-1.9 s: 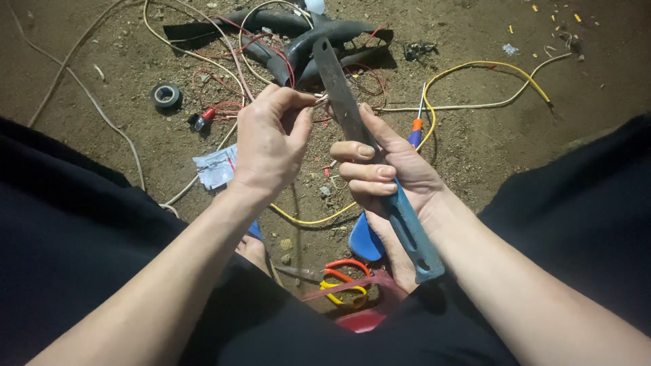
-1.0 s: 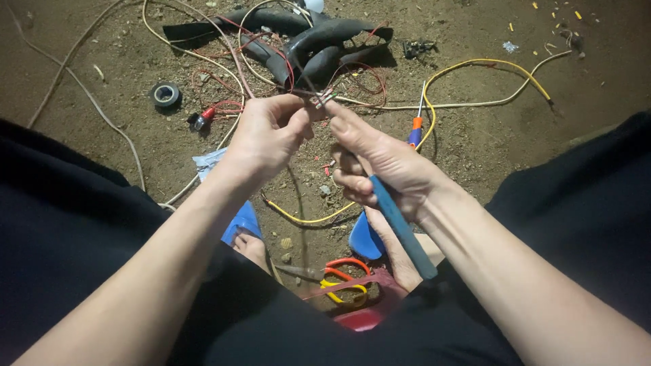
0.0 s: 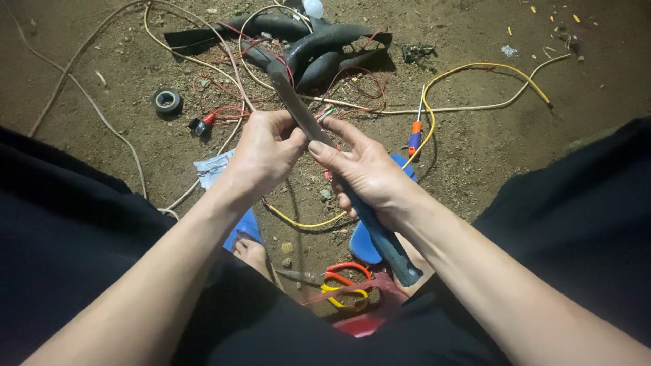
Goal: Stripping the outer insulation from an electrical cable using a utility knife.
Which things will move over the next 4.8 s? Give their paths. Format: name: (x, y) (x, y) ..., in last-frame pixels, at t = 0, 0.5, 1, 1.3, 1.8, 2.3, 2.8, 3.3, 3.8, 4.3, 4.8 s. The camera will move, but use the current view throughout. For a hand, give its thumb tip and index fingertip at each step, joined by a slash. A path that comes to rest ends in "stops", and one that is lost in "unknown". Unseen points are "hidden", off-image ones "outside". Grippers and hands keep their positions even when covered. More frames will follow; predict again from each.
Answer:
blue-handled knife: (341, 180) (341, 181) (337, 159) (338, 159) (340, 159) (368, 157) (353, 175) (350, 180) (347, 179) (348, 171) (344, 167)
pale pinkish multi-core cable: (250, 105) (254, 109) (254, 106) (255, 106) (264, 105) (266, 104) (264, 105) (263, 108) (260, 108) (263, 108) (266, 108)
left hand: (306, 132)/(319, 135) (309, 136)/(318, 143) (298, 124)/(304, 127) (317, 106)/(318, 130) (316, 107)/(318, 133) (311, 110)/(325, 111) (308, 126)/(317, 121) (305, 128)/(311, 130) (301, 124)/(298, 126) (313, 106)/(314, 126) (315, 103)/(320, 123)
right hand: (315, 145)/(323, 123) (315, 149)/(325, 128) (316, 138)/(334, 99) (317, 141)/(323, 110) (323, 134)/(328, 109) (351, 103)/(342, 119) (326, 137)/(327, 104) (320, 146)/(326, 112) (317, 145)/(323, 110) (321, 138)/(325, 107) (321, 137)/(326, 108)

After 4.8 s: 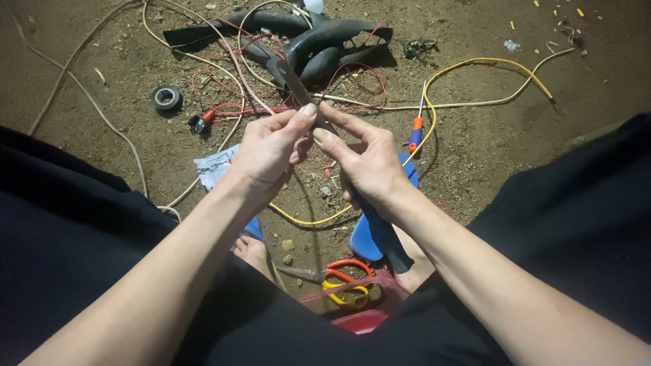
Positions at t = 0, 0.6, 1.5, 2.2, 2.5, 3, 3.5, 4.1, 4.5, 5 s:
blue-handled knife: (343, 166) (392, 155) (378, 166) (372, 171) (372, 176) (378, 178) (369, 180) (371, 180) (367, 178) (357, 185)
pale pinkish multi-core cable: (264, 107) (266, 104) (276, 103) (280, 108) (280, 112) (281, 111) (285, 101) (281, 105) (287, 104) (278, 78)
left hand: (314, 102)/(319, 122) (315, 102)/(326, 108) (320, 130)/(322, 118) (320, 140)/(328, 129) (318, 142)/(328, 133) (320, 136)/(329, 141) (314, 146)/(316, 136) (311, 141)/(316, 139) (319, 140)/(324, 141) (315, 131)/(318, 135)
right hand: (321, 136)/(325, 107) (381, 92)/(379, 124) (365, 105)/(375, 144) (353, 103)/(359, 140) (356, 113)/(368, 148) (361, 110)/(375, 150) (341, 126)/(346, 157) (348, 118)/(364, 153) (344, 116)/(357, 152) (329, 120)/(340, 160)

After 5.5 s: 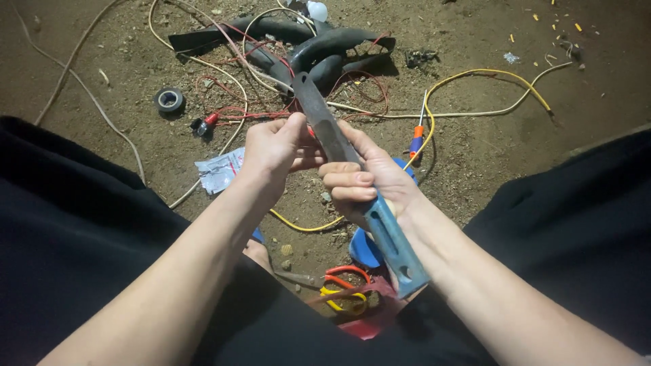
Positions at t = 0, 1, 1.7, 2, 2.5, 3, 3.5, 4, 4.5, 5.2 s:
blue-handled knife: (358, 183) (363, 175) (364, 167) (365, 163) (382, 153) (378, 161) (357, 187) (356, 185) (361, 186) (362, 186)
pale pinkish multi-core cable: (280, 84) (291, 102) (279, 101) (279, 100) (266, 106) (246, 110) (256, 106) (257, 107) stops
left hand: (306, 126)/(313, 135) (317, 117)/(317, 121) (306, 110)/(306, 116) (311, 106)/(315, 112) (325, 122)/(328, 123) (303, 112)/(306, 119) (301, 116)/(309, 136) (308, 122)/(305, 137) (312, 124)/(317, 139) (314, 136)/(320, 146)
right hand: (339, 114)/(347, 151) (352, 113)/(361, 148) (357, 110)/(351, 142) (361, 107)/(348, 136) (387, 101)/(377, 131) (370, 110)/(349, 108) (332, 139)/(323, 127) (331, 140)/(323, 125) (335, 132)/(323, 127) (336, 133)/(329, 136)

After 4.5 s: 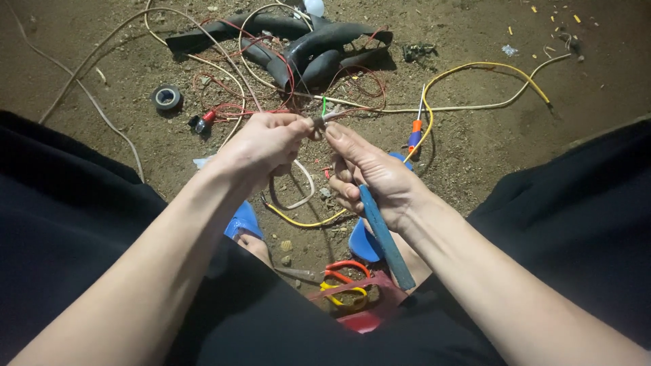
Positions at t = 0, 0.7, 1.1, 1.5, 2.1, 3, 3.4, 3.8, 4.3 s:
pale pinkish multi-core cable: (256, 105) (258, 106) (261, 112) (260, 110) (263, 112) (266, 115) (261, 107) (261, 107) (256, 97)
left hand: (309, 122)/(315, 137) (311, 134)/(318, 143) (313, 131)/(313, 143) (317, 134)/(316, 142) (308, 131)/(286, 136) (310, 135)/(298, 147) (299, 124)/(308, 129) (296, 128)/(299, 131) (307, 132)/(307, 119)
right hand: (331, 129)/(320, 124) (333, 130)/(326, 133) (333, 132)/(329, 135) (329, 137)/(326, 137) (331, 138)/(316, 126) (323, 138)/(320, 132) (330, 121)/(338, 116) (317, 142)/(320, 125) (341, 113)/(328, 138)

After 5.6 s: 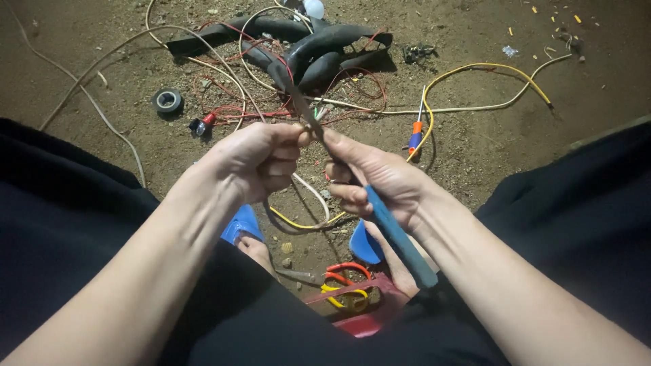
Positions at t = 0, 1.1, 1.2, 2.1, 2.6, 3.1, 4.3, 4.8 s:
blue-handled knife: (359, 178) (368, 168) (369, 168) (371, 167) (358, 187) stops
pale pinkish multi-core cable: (260, 114) (260, 110) (261, 110) (254, 102) stops
left hand: (303, 127)/(298, 140) (306, 117)/(318, 139) (307, 116)/(318, 138) (297, 130)/(312, 139) (300, 136)/(312, 135) (305, 125)/(313, 119) (302, 124)/(308, 124) (305, 131)/(312, 129)
right hand: (333, 128)/(323, 147) (355, 103)/(359, 140) (355, 104)/(357, 138) (353, 119)/(317, 125) (329, 146)/(313, 124) (330, 143)/(313, 115) (330, 142)/(312, 121) (329, 138)/(315, 126)

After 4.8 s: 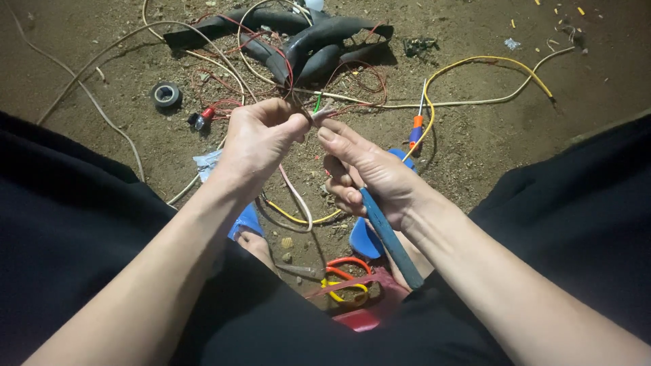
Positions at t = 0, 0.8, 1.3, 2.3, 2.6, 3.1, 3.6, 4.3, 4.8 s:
blue-handled knife: (357, 182) (357, 184) (355, 186) (349, 189) (348, 188) (343, 193) (351, 191) (349, 184) (352, 184)
pale pinkish multi-core cable: (252, 97) (255, 101) (258, 108) (265, 120) (266, 120) (268, 125) (265, 118) (263, 115) (259, 106)
left hand: (304, 127)/(311, 124) (307, 133)/(308, 133) (306, 133)/(305, 141) (302, 138)/(299, 151) (308, 139)/(300, 149) (304, 144)/(305, 154) (298, 139)/(301, 158) (306, 135)/(314, 155) (300, 138)/(310, 141)
right hand: (329, 134)/(314, 121) (325, 134)/(316, 129) (323, 135)/(319, 133) (319, 141)/(315, 137) (320, 139)/(316, 137) (314, 144)/(313, 142) (316, 139)/(307, 135) (320, 137)/(313, 136) (319, 132)/(308, 124)

